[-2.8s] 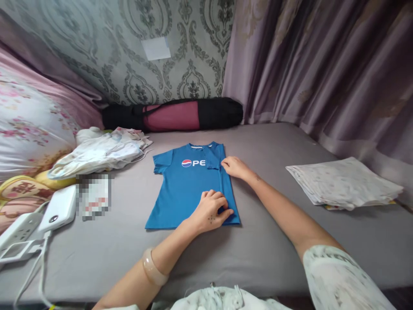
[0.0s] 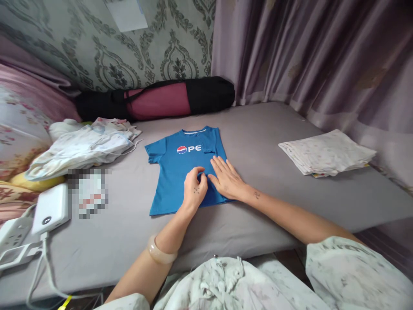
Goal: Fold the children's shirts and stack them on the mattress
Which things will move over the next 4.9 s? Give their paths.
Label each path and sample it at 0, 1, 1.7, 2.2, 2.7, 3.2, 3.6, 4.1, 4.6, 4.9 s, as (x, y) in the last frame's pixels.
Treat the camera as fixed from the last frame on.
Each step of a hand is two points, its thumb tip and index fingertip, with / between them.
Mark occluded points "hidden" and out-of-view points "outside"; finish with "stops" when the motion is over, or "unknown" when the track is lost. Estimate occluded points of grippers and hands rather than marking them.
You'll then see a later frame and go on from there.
left hand: (202, 174)/(205, 170) (199, 139)/(197, 136) (202, 137)/(197, 134) (206, 133)/(206, 131) (213, 143)/(215, 138) (213, 142)/(215, 141) (205, 140)/(206, 139) (204, 142)/(206, 141) (199, 139)/(201, 138) (195, 138)/(198, 137)
right hand: (209, 175)/(211, 160) (213, 137)/(213, 131) (217, 136)/(216, 131) (218, 136)/(216, 131) (219, 137)/(215, 132) (222, 135)/(215, 131) (219, 131)/(216, 126) (209, 137)/(212, 131) (203, 134)/(207, 128) (204, 134)/(207, 128)

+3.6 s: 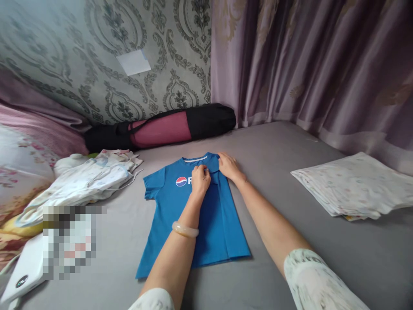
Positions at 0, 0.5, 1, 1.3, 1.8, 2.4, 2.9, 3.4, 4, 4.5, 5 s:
blue Pepsi T-shirt: (197, 205) (197, 205) (196, 206) (197, 206) (196, 204) (195, 201) (196, 201) (188, 209) stops
left hand: (206, 169)/(207, 168) (204, 172)/(208, 169) (199, 169)/(202, 167) (195, 168)/(198, 166) (191, 169)/(195, 165) (191, 169)/(194, 167) (194, 176)/(195, 171) (171, 219)/(176, 212) (147, 246)/(149, 236) (150, 246)/(152, 241) (149, 245)/(147, 253)
right hand: (221, 159)/(217, 153) (210, 166)/(214, 158) (204, 163)/(209, 155) (205, 162)/(209, 155) (204, 165)/(209, 157) (201, 171)/(205, 163) (211, 188)/(216, 175) (214, 228)/(215, 206) (176, 182)/(179, 173) (174, 168)/(180, 159) (153, 174)/(156, 175)

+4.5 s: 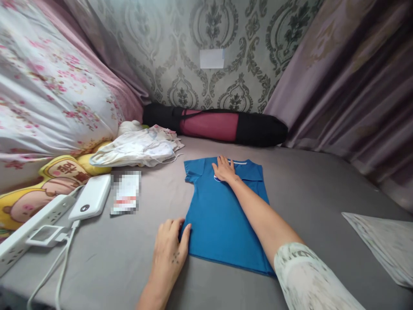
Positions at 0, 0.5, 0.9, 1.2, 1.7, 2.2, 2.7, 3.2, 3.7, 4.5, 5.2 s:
blue Pepsi T-shirt: (225, 209) (226, 208) (227, 203) (230, 203) (238, 209) (239, 208) (238, 209) (239, 209) (239, 210) (237, 204) (235, 204)
left hand: (189, 226)/(187, 223) (186, 225)/(181, 231) (185, 226)/(180, 234) (189, 225)/(186, 228) (212, 238)/(217, 229) (214, 240)/(220, 230) (209, 251)/(216, 241) (208, 254)/(221, 248) (221, 245)/(222, 232) (222, 246)/(218, 224) (213, 207)/(216, 205)
right hand: (213, 163)/(218, 157) (196, 162)/(196, 163) (187, 171)/(188, 166) (203, 159)/(200, 161) (228, 164)/(226, 167) (230, 171)/(234, 159) (219, 159)/(218, 160) (215, 158)/(215, 159) (210, 162)/(212, 156) (205, 171)/(210, 163) (233, 161)/(230, 161)

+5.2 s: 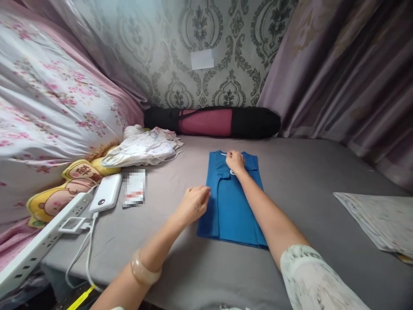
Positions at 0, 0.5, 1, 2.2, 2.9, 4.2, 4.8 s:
left hand: (210, 194)/(214, 193) (210, 164)/(216, 158) (215, 161)/(216, 156) (214, 155)/(214, 158) (212, 155)/(211, 155) (212, 179)/(210, 172) (217, 183)/(216, 174)
right hand: (229, 154)/(226, 155) (231, 159)/(231, 157) (222, 162)/(226, 155) (227, 170)/(218, 165) (228, 163)/(221, 162) (229, 169)/(221, 168) (207, 160)/(210, 154)

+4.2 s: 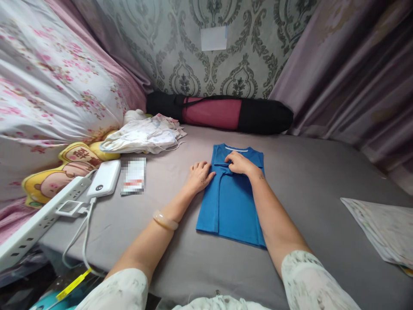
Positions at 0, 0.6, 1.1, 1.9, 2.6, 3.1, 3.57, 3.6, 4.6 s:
left hand: (214, 173)/(212, 166) (220, 178)/(219, 169) (208, 171)/(212, 169) (218, 176)/(219, 167) (225, 170)/(225, 162) (231, 173)/(228, 163) (224, 219)/(222, 198) (223, 221)/(222, 199) (225, 230)/(223, 224)
right hand: (232, 164)/(225, 163) (210, 153)/(213, 147) (209, 154)/(212, 147) (246, 155)/(250, 150) (244, 169)/(246, 160) (241, 174)/(241, 164) (250, 219)/(251, 199) (250, 221)/(251, 200) (259, 239)/(248, 227)

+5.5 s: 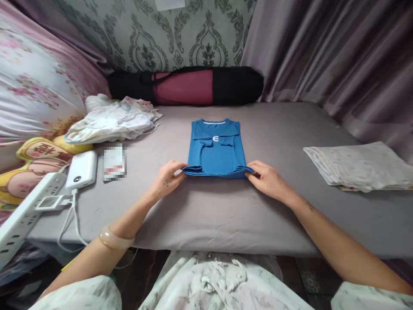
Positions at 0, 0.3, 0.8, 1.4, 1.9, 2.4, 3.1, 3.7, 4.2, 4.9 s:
left hand: (185, 172)/(191, 169) (189, 165)/(189, 169) (189, 165)/(189, 158) (210, 176)/(210, 160) (208, 177)/(210, 162) (208, 177)/(212, 166) (208, 167)/(211, 166) (191, 167)/(203, 162) (186, 178)/(204, 171) (195, 149)/(193, 153)
right hand: (249, 173)/(244, 176) (245, 167)/(247, 172) (247, 166)/(249, 171) (219, 181)/(213, 168) (221, 180)/(214, 168) (226, 177)/(223, 163) (229, 172)/(221, 163) (249, 170)/(231, 160) (257, 177)/(235, 170) (244, 153)/(242, 155)

